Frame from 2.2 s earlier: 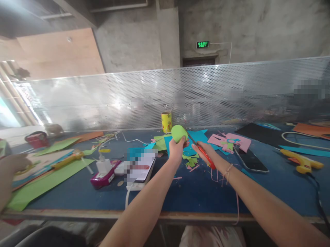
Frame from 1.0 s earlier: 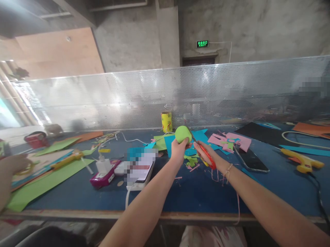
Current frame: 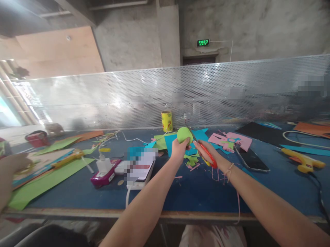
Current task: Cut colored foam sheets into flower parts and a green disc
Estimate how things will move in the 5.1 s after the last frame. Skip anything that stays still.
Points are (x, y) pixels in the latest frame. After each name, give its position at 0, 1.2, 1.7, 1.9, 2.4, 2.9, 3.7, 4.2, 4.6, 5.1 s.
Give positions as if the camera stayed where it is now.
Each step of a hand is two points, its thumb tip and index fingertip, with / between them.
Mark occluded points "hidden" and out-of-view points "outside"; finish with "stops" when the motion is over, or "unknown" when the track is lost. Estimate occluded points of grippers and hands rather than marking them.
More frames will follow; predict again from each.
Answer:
red-handled scissors: (206, 153) (207, 151) (210, 150) (210, 150) (212, 150) (210, 150) (209, 149) (210, 151) (210, 151) (208, 151)
right hand: (194, 143)/(198, 150) (195, 142)/(201, 149) (196, 143)/(204, 147) (196, 143)/(203, 148) (197, 144)/(205, 148) (197, 143)/(203, 148) stops

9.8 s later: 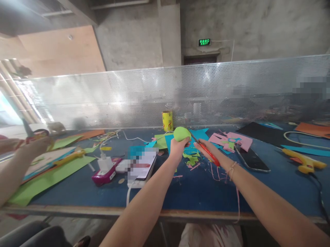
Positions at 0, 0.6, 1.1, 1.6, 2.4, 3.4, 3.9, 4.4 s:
green foam disc: (182, 134) (182, 135) (181, 133) (184, 135) (185, 137) (194, 141) (191, 145) (185, 137)
left hand: (191, 138)/(189, 138) (191, 138)/(189, 138) (186, 135)/(185, 137) (189, 137)/(189, 140) (190, 141)/(187, 142) (194, 144)/(193, 144) (190, 144)/(187, 144) (184, 137)/(183, 137)
right hand: (194, 144)/(200, 149) (193, 144)/(199, 149) (193, 145)/(200, 149) (195, 141)/(197, 149) (198, 142)/(203, 147) (202, 146)/(206, 148) (201, 146)/(205, 147) (198, 143)/(202, 148)

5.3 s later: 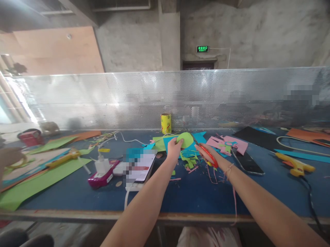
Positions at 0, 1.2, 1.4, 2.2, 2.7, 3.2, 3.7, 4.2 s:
green foam disc: (185, 140) (179, 138) (185, 151) (178, 139) (184, 137) stops
left hand: (184, 139)/(184, 140) (179, 137)/(178, 138) (184, 149)/(181, 152) (180, 138)/(176, 141) (186, 140)/(184, 141) (190, 142)/(187, 143) stops

